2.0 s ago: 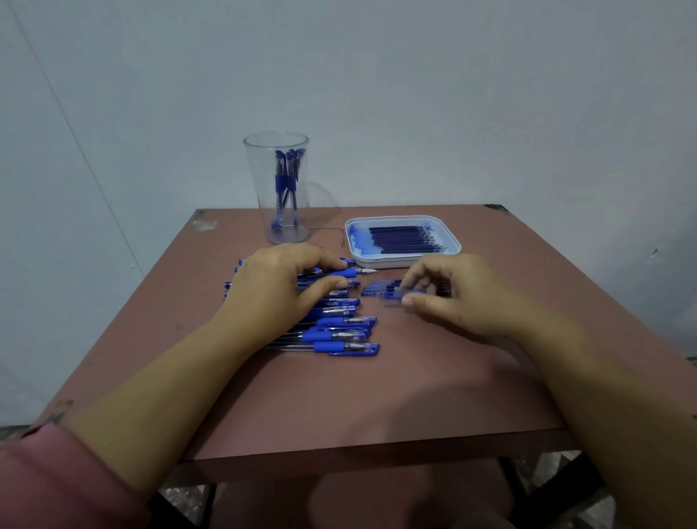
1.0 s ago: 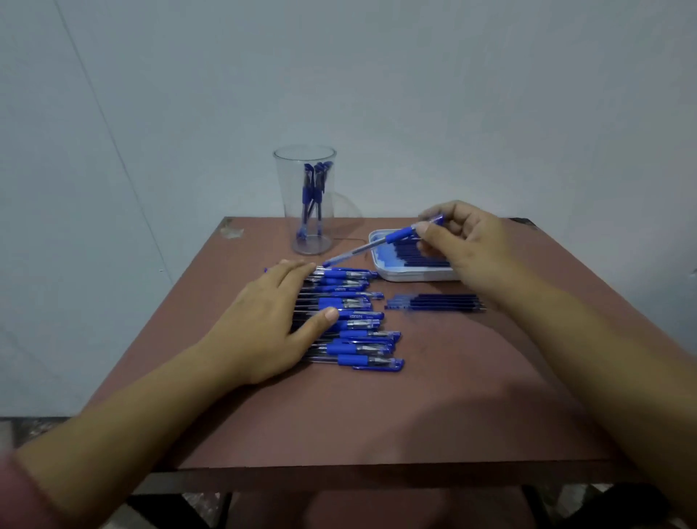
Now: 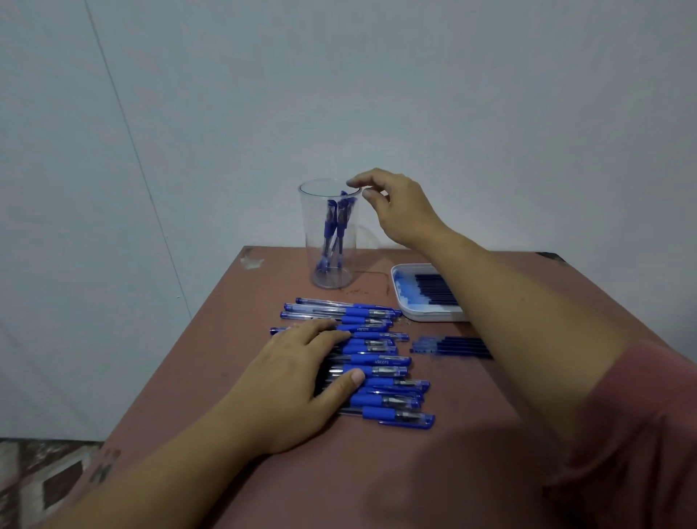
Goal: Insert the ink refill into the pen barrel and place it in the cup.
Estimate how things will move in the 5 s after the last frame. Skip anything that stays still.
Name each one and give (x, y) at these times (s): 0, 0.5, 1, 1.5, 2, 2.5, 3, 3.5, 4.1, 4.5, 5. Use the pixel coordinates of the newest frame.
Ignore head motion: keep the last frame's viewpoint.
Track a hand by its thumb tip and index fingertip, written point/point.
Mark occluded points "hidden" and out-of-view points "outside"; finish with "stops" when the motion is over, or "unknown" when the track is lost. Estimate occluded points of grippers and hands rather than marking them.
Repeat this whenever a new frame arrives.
blue gel pen: (347, 305) (347, 305) (349, 308) (409, 336) (396, 339) (393, 347) (392, 347) (369, 331) (371, 341) (375, 347) (376, 345)
clear pen cap with blue clip: (388, 313) (388, 313) (388, 307) (462, 329) (445, 336) (441, 345) (442, 347) (450, 337) (448, 384) stops
metal pen tip cone: hidden hidden hidden hidden hidden hidden hidden (414, 325) (422, 343) stops
left hand: (358, 370)/(353, 324) (359, 369)/(353, 327) (359, 369)/(351, 329) (399, 348)/(399, 321) (413, 344)/(426, 320) (410, 345)/(432, 325) (414, 351)/(426, 333) (392, 331)/(408, 311) (398, 347)/(403, 324) (407, 353)/(409, 329) (405, 349)/(408, 327)
right hand: (368, 190)/(351, 183) (380, 300)/(371, 287) (378, 305)/(366, 291) (446, 334)/(443, 323) (439, 337)/(433, 328) (438, 341)/(436, 340) (439, 340)/(446, 349) (454, 336)/(454, 331) (442, 380)/(446, 369) (417, 342)/(413, 342) (420, 344)/(413, 335)

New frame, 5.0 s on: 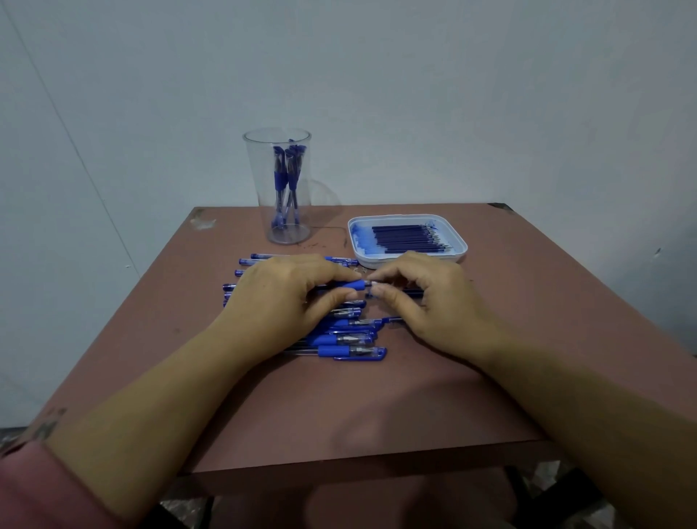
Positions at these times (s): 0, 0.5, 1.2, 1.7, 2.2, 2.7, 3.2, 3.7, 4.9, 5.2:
blue gel pen: (327, 286) (327, 286) (327, 286) (327, 285) (319, 282) (321, 284) (324, 283) (325, 283) (310, 276) (310, 274)
metal pen tip cone: (371, 285) (373, 283) (373, 283) (371, 280) (390, 298) (387, 306) stops
blue ink refill: hidden hidden hidden hidden (366, 277) (372, 281) (381, 279) (391, 279) (412, 280) (419, 281)
left hand: (355, 288)/(360, 270) (354, 286)/(359, 268) (357, 286)/(362, 273) (356, 286)/(359, 269) (342, 279)/(343, 266) (349, 282)/(353, 266) (353, 284)/(355, 266) (355, 285)/(356, 265) (338, 275)/(340, 258) (338, 274)/(340, 256)
right hand: (371, 285)/(365, 277) (371, 286)/(370, 259) (374, 287)/(371, 276) (373, 279)/(369, 271) (394, 294)/(383, 296) (377, 284)/(378, 269) (383, 287)/(370, 269) (390, 283)/(378, 266) (411, 285)/(404, 273) (406, 232)/(398, 226)

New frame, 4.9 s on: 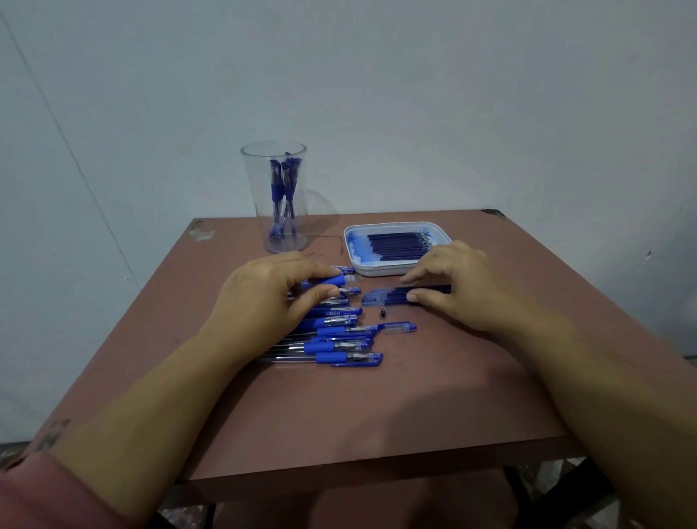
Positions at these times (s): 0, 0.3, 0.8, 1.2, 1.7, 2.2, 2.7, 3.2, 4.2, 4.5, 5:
metal pen tip cone: (382, 313) (382, 313) (382, 313) (382, 313) (382, 313) (382, 313) (382, 313) (382, 313) (382, 313) (380, 312) (382, 282)
blue ink refill: hidden hidden (402, 257) (401, 245) (415, 272) (403, 281) (402, 285) (386, 281) (362, 282) stops
right hand: (406, 292)/(399, 280) (400, 240)/(393, 234) (395, 258)/(395, 256) (391, 244)/(392, 242) (408, 277)/(406, 270) (398, 285)/(396, 278) (400, 286)/(398, 281) (392, 288)/(386, 270) (385, 294)/(371, 276) (378, 317)/(371, 311) (379, 291)/(376, 278)

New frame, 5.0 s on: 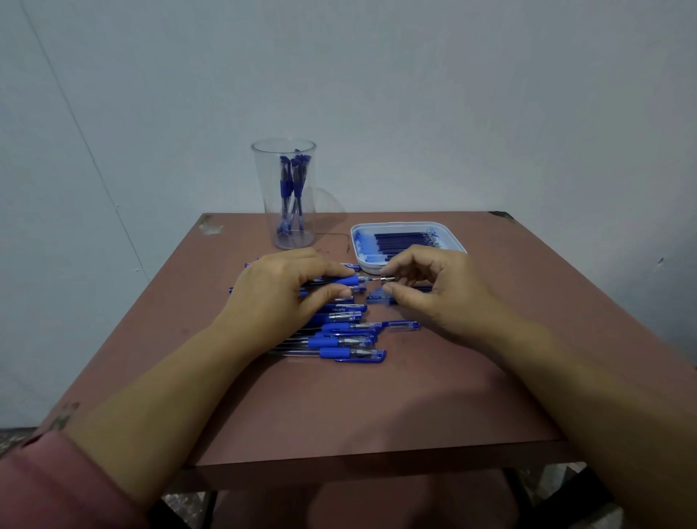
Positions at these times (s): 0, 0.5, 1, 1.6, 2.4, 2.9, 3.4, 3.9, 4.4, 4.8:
blue gel pen: (316, 284) (322, 287) (321, 286) (322, 286) (326, 288) (319, 282) (324, 287) (324, 288) (350, 277) (387, 255)
clear pen cap with blue clip: (402, 325) (402, 325) (402, 325) (402, 325) (402, 325) (402, 322) (384, 284) (379, 283) (394, 271) (431, 243)
metal pen tip cone: (388, 279) (377, 283) (372, 283) (371, 283) (374, 282) (370, 278) hidden hidden hidden hidden
left hand: (350, 286)/(351, 267) (354, 289)/(358, 271) (353, 289)/(357, 271) (354, 289)/(357, 269) (357, 287)/(356, 270) (349, 284)/(350, 266) (354, 290)/(354, 272) (352, 288)/(349, 272) (364, 288)/(359, 261) (351, 309)/(325, 259)
right hand: (384, 288)/(381, 276) (373, 294)/(370, 270) (372, 284)/(366, 268) (373, 285)/(367, 268) (378, 281)/(377, 278) (400, 328)/(400, 321) (380, 290)/(377, 277) (377, 288)/(375, 277) (371, 276)/(373, 267) (408, 246)/(409, 239)

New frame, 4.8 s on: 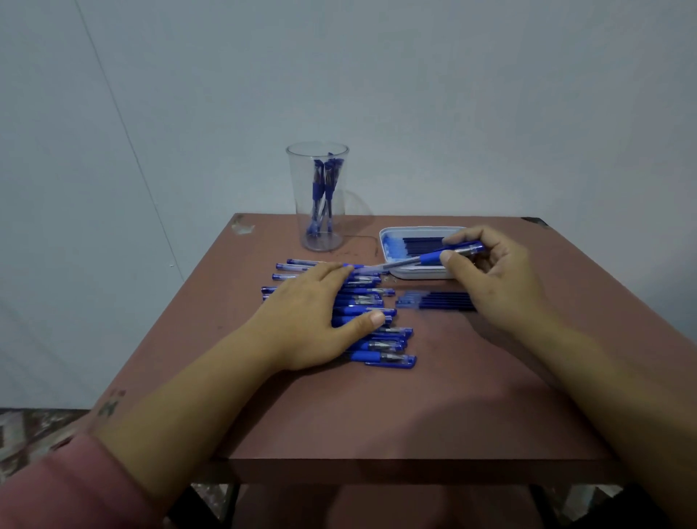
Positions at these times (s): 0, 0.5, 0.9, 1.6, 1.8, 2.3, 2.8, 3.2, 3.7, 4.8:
blue gel pen: (419, 260) (376, 124) (331, 145) (319, 191) (319, 191) hidden hidden hidden hidden hidden
clear pen cap with blue clip: (466, 250) (422, 109) (356, 115) (322, 157) (322, 157) hidden hidden hidden hidden hidden
blue gel pen: (332, 265) (332, 265) (332, 265) (332, 265) (332, 265) (335, 265) (360, 236) (393, 283) (381, 283) (360, 285)
clear pen cap with blue clip: hidden (373, 269) (373, 269) (373, 269) (373, 269) (374, 266) (410, 235) (441, 282) (430, 278) (432, 333)
left hand: (383, 313)/(356, 262) (369, 317)/(348, 271) (368, 316)/(349, 270) (368, 317)/(350, 269) (369, 317)/(350, 270) (369, 317)/(348, 270) (368, 299)/(356, 263) (396, 294)/(396, 278) (390, 288)/(410, 272) (378, 288)/(383, 273)
right hand: (441, 251)/(443, 245) (406, 116)/(409, 101) (350, 128)/(362, 108) (357, 181)/(350, 158) (370, 252)/(363, 244) (374, 266)/(357, 246) (411, 239)/(395, 228) (436, 287)/(433, 280) (428, 278)/(420, 273) (437, 322)/(434, 325)

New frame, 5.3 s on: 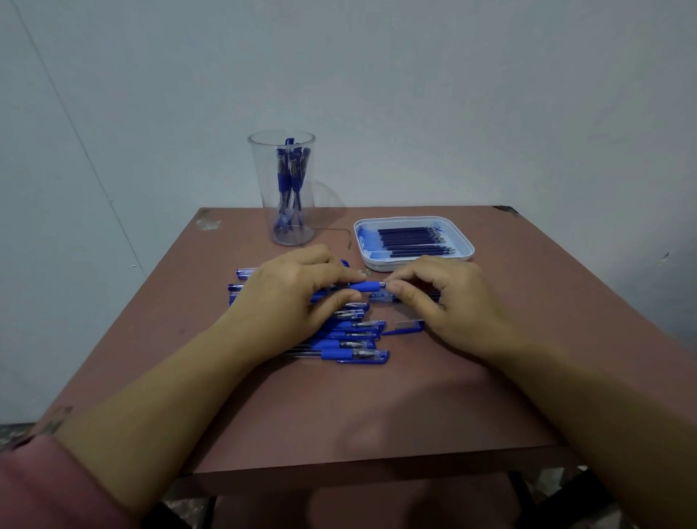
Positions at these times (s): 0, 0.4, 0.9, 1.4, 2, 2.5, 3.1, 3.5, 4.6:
blue gel pen: (334, 288) (341, 294) (336, 292) (335, 292) (339, 290) (323, 278) (325, 280) (325, 284) (327, 278)
metal pen tip cone: (387, 285) (394, 289) (394, 286) (391, 286) (393, 284) (402, 288) (390, 313) stops
blue ink refill: hidden hidden hidden hidden hidden (373, 274) (377, 277) (387, 279) (387, 276)
left hand: (359, 288)/(364, 270) (363, 287)/(366, 271) (361, 288)/(363, 277) (361, 289)/(362, 275) (363, 287)/(363, 275) (343, 280)/(345, 267) (346, 283)/(347, 269) (348, 284)/(353, 272) (341, 272)/(345, 264)
right hand: (389, 283)/(383, 280) (390, 284)/(389, 273) (388, 294)/(387, 278) (387, 288)/(381, 275) (392, 287)/(387, 277) (408, 285)/(395, 283) (398, 291)/(395, 287) (406, 280)/(396, 274) (409, 278)/(396, 268)

